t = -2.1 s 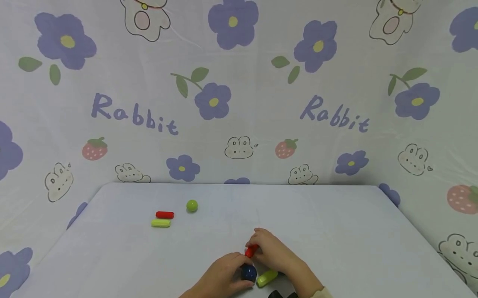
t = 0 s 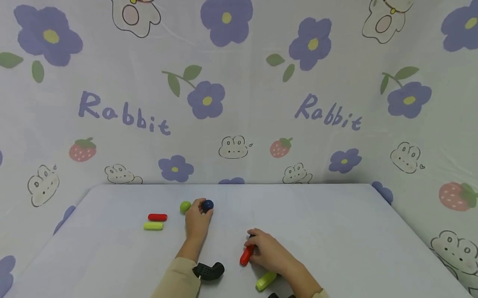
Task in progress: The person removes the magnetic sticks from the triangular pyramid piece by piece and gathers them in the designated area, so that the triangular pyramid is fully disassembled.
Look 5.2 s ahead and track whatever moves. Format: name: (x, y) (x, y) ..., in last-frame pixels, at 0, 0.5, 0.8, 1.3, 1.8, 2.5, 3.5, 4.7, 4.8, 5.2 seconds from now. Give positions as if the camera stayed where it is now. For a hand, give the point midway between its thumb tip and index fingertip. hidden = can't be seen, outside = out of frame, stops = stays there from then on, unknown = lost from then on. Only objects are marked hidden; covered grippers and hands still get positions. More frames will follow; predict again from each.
red magnetic stick: (246, 255) (246, 255) (247, 258) (246, 257) (239, 249) (234, 249) (234, 251) (233, 251) (232, 252) (227, 251)
dark blue magnetic ball: (252, 238) (252, 238) (253, 239) (253, 245) (252, 248) (250, 253) (250, 253) (251, 252) (250, 252) (245, 255)
yellow-green magnetic stick: (266, 281) (266, 281) (266, 281) (266, 284) (278, 283) (285, 282) stops
red magnetic stick: hidden hidden hidden hidden (306, 265) (300, 253) (299, 254) (300, 253) (298, 252) (294, 252)
left hand: (217, 199) (214, 199) (227, 214) (250, 249) (245, 239) (240, 239) (242, 240) (238, 241) (236, 241) (232, 240)

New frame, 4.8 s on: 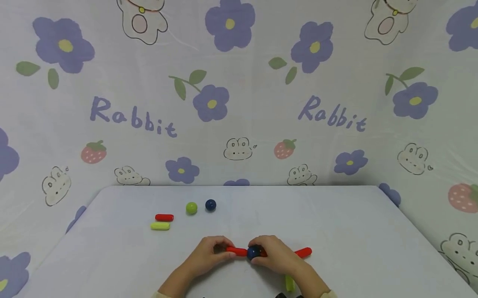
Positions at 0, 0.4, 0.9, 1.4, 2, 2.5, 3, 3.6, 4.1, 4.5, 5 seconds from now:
red magnetic stick: (237, 252) (232, 251) (231, 252) (231, 253) (210, 243) (188, 238) (159, 235) (155, 236) stops
left hand: (241, 241) (237, 241) (235, 241) (235, 242) (218, 232) (197, 228) (171, 226) (164, 228) (164, 227) (164, 225) (170, 218)
right hand: (252, 245) (248, 246) (248, 248) (247, 249) (257, 245) (258, 245) (257, 245) (257, 244) (257, 244) (258, 244) (271, 247)

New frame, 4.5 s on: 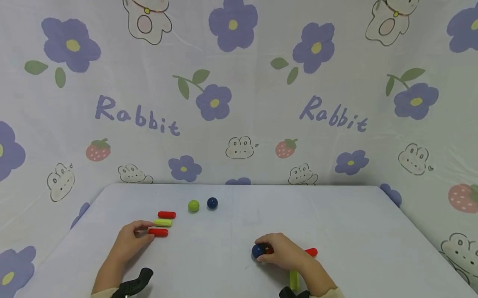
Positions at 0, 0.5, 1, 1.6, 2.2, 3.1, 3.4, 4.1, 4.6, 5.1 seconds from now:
dark blue magnetic ball: (258, 251) (258, 249) (249, 254) (241, 259) (235, 260) (212, 242) (212, 242) (228, 228) (233, 209) (232, 205)
yellow-green magnetic stick: (294, 279) (292, 274) (287, 277) (280, 282) (273, 283) (279, 281) stops
red magnetic stick: (270, 250) (273, 253) (265, 255) (258, 259) (252, 260) (259, 258) (260, 258) stops
red magnetic stick: (310, 252) (306, 250) (302, 247) (294, 250) (289, 251) (297, 248) hidden hidden hidden hidden
left hand: (166, 223) (173, 216) (214, 228) (245, 248) (245, 249) (223, 232) (223, 232) (236, 219) (241, 203) (240, 197)
right hand: (259, 242) (271, 245) (264, 246) (257, 250) (252, 250) (260, 248) (271, 245) (275, 248) stops

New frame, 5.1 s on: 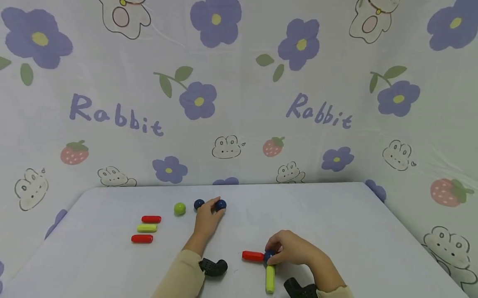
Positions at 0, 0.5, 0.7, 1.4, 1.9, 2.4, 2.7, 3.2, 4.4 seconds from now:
yellow-green magnetic stick: (270, 279) (270, 279) (270, 279) (265, 279) (246, 274) (238, 271) (234, 265) (232, 265) (174, 254)
red magnetic stick: (252, 257) (252, 257) (252, 257) (249, 256) (243, 249) (241, 248) (237, 250) (236, 252) (247, 248)
dark blue magnetic ball: (270, 257) (268, 258) (269, 257) (266, 257) (255, 256) (252, 257) (250, 260) (249, 263) (260, 254)
left hand: (228, 197) (227, 197) (227, 198) (222, 216) (241, 258) (241, 264) (237, 256) (236, 255) (183, 244)
right hand: (268, 248) (266, 248) (266, 248) (264, 248) (254, 246) (249, 248) (247, 250) (246, 252) (257, 246)

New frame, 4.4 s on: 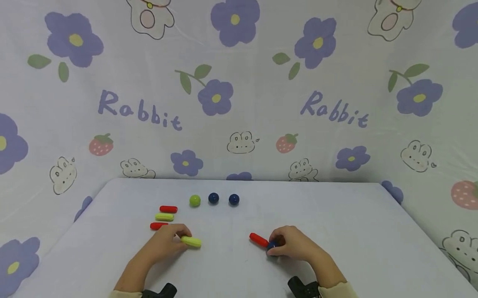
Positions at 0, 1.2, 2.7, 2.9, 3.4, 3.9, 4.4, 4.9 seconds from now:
yellow-green magnetic stick: (191, 242) (158, 233) stops
red magnetic stick: (259, 240) (260, 236) (240, 252) (236, 255) (236, 256) (236, 255) (220, 248) (204, 246)
dark blue magnetic ball: (273, 247) (273, 242) (256, 255) (252, 257) (254, 254) (253, 254) (263, 250) (264, 248)
left hand: (198, 234) (168, 225) (234, 238) (238, 244) (240, 247) (239, 246) (226, 241) (210, 238)
right hand: (269, 239) (269, 234) (252, 246) (249, 248) (250, 246) (250, 245) (259, 243) (261, 240)

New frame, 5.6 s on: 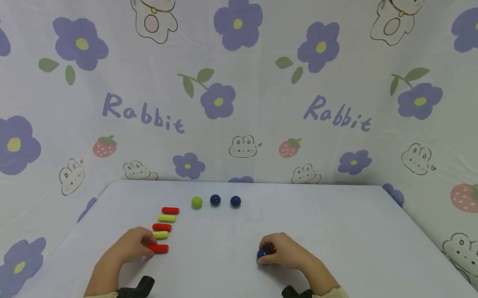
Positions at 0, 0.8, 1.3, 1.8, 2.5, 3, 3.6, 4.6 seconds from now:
dark blue magnetic ball: (263, 255) (263, 254) (264, 256) (255, 255) (235, 266) (232, 263) (225, 254) (216, 249)
red magnetic stick: hidden hidden (277, 258) (268, 259) (250, 268) (247, 266) (243, 254) (259, 248)
left hand: (168, 241) (164, 235) (184, 233) (217, 240) (239, 254) (240, 253) (234, 245) (226, 239)
right hand: (260, 246) (261, 245) (273, 247) (266, 249) (248, 259) (246, 258) (246, 246) (261, 241)

